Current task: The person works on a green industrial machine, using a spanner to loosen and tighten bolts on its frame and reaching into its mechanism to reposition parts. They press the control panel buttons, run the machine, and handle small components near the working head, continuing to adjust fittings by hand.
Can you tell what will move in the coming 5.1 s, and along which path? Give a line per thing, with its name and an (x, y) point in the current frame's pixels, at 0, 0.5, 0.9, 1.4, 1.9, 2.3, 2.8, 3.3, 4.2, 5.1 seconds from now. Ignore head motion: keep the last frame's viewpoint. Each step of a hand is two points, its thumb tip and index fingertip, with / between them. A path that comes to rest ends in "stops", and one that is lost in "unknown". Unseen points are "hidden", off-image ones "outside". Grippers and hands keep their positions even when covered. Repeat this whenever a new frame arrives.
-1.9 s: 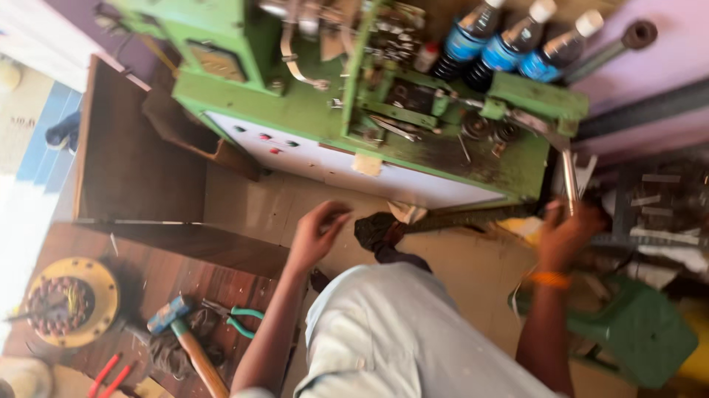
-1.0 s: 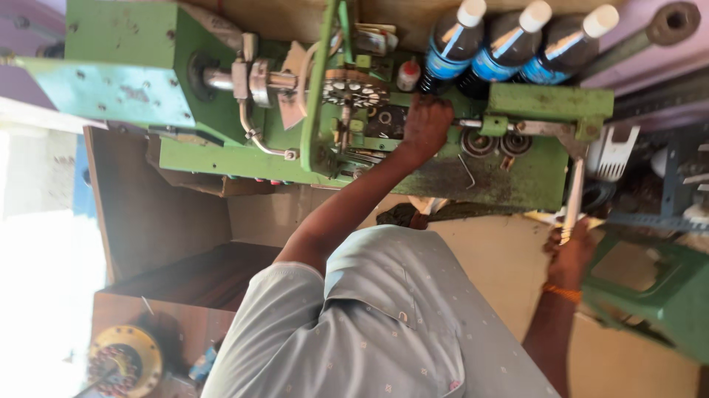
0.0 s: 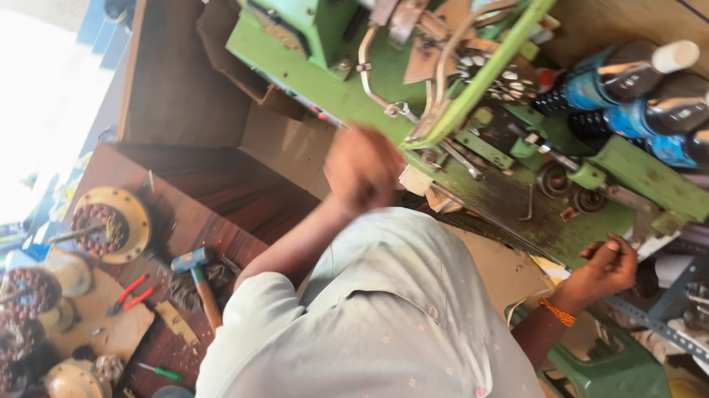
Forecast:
left hand: (396, 158)/(399, 146) (394, 130)/(401, 117) (388, 169)/(390, 165) (393, 169)/(396, 161) (388, 136)/(403, 121) (394, 104)/(402, 94) (437, 100)/(440, 94) (400, 79)/(416, 68) (356, 130)/(359, 132) (432, 99)/(438, 94)
right hand: (613, 241)/(607, 237) (599, 196)/(581, 191) (464, 176)/(450, 179) (421, 155)/(401, 158) (422, 176)/(422, 173) (422, 127)/(424, 123) (430, 98)/(451, 73) (545, 76)/(542, 86) (523, 120)/(521, 120) (461, 100)/(463, 81)

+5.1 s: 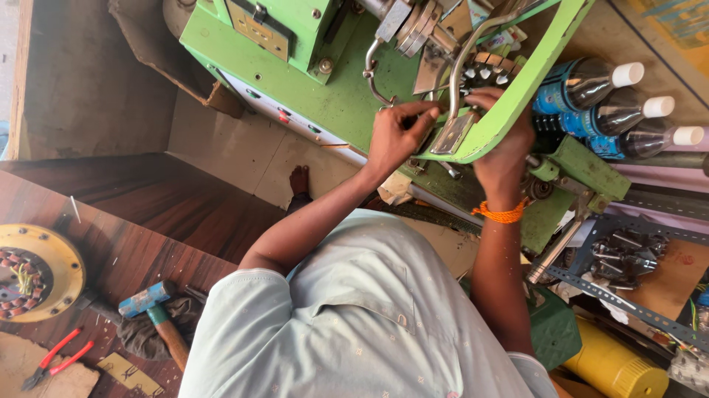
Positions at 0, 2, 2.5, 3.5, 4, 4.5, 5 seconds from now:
rotating winding arm with bent steel tube: (370, 75) (370, 75) (370, 75) (372, 63) (380, 49) (389, 35) (365, 71)
left hand: (432, 113)/(433, 106) outside (432, 123)/(435, 115) (424, 100)/(436, 81) unknown
right hand: (470, 116)/(473, 100) (522, 127)/(514, 132) (507, 124)/(499, 126) (502, 93)/(507, 75) (521, 104)/(515, 106) (517, 108)/(514, 107) (481, 149)/(480, 151)

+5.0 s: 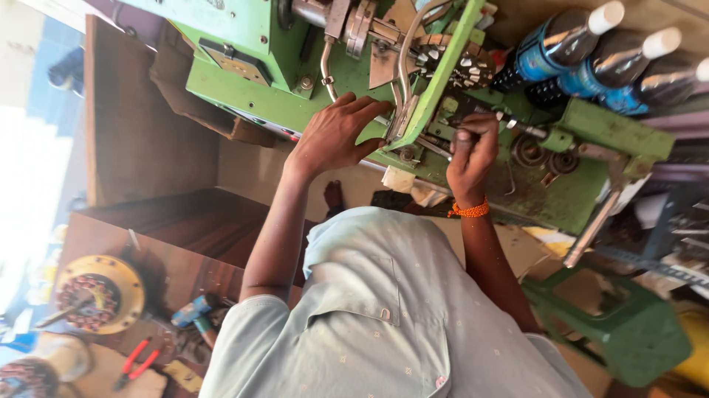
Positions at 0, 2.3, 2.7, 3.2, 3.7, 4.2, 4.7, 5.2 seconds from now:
rotating winding arm with bent steel tube: (327, 75) (333, 77) (343, 81) (324, 74) stops
left hand: (380, 143)/(389, 106) outside outside (354, 114)/(358, 106) (361, 122)/(371, 100) (339, 115)/(341, 82) (369, 117)/(371, 109) (372, 126)/(378, 115)
right hand: (463, 128)/(464, 129) (419, 131)/(429, 128) (424, 126)/(430, 127) (435, 128)/(414, 132) (407, 129)/(404, 131) (399, 136)/(388, 135) (415, 139)/(434, 125) (429, 136)/(435, 129)

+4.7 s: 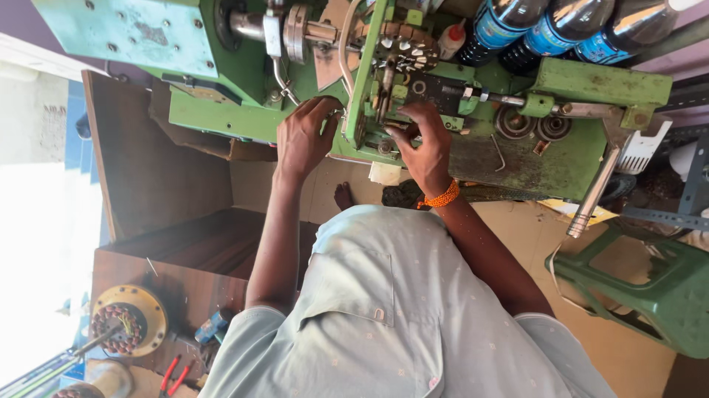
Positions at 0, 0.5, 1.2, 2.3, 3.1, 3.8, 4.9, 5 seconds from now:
left hand: (336, 114)/(337, 106) (339, 122)/(341, 110) (316, 131)/(313, 120) (149, 264)/(146, 258) (251, 186)/(252, 181) (283, 113)/(285, 104) (362, 67)/(366, 63) (362, 65)/(374, 51)
right hand: (389, 128)/(403, 110) (406, 122)/(410, 115) (460, 69)/(456, 72) (387, 9)/(385, 4) (446, 79)/(439, 77) (410, 63)/(408, 44) (384, 162)/(370, 156) (375, 163)/(365, 155)

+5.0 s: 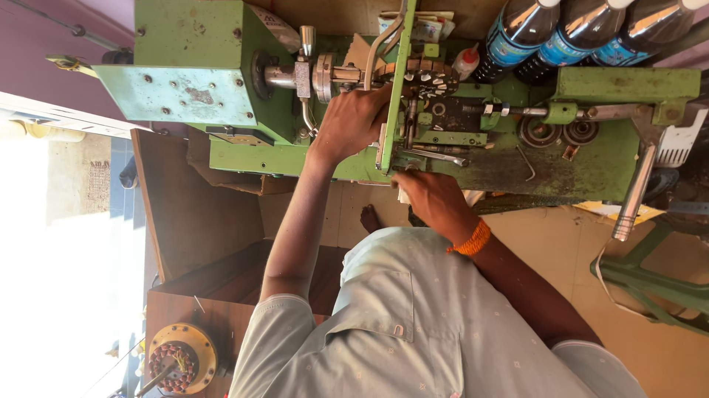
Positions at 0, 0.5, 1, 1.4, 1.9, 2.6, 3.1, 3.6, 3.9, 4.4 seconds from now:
rotating winding arm with bent steel tube: (308, 119) (308, 119) (308, 119) (308, 119) (308, 119) (304, 85) (309, 121) stops
left hand: (390, 102)/(399, 89) (389, 99)/(399, 76) (395, 103)/(395, 92) (394, 109)/(406, 88) (383, 97)/(391, 87) (301, 95)/(305, 88) (359, 135)/(357, 127) (354, 167)/(364, 145) (358, 172)/(369, 152) (361, 153)/(364, 141)
right hand: (409, 187)/(398, 181) (438, 154)/(431, 149) (395, 158)/(394, 168) (425, 136)/(422, 141) (416, 106)/(420, 104) (494, 64)/(485, 69) (602, 76)/(585, 84) (504, 155)/(501, 154) (450, 166)/(451, 159) (451, 166)/(439, 141)

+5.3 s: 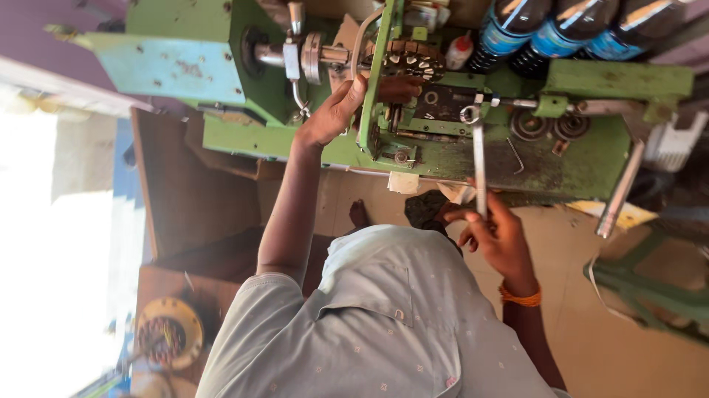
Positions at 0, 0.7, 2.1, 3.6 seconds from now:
steel spanner: (480, 160) (524, 242) (441, 177) (416, 152)
left hand: (364, 80)/(382, 82) (362, 114)/(383, 103) (355, 103)/(373, 111) (350, 100)/(373, 97)
right hand: (475, 210)/(472, 181) (507, 238)/(555, 225) (447, 199)/(449, 192) (414, 165)/(410, 164)

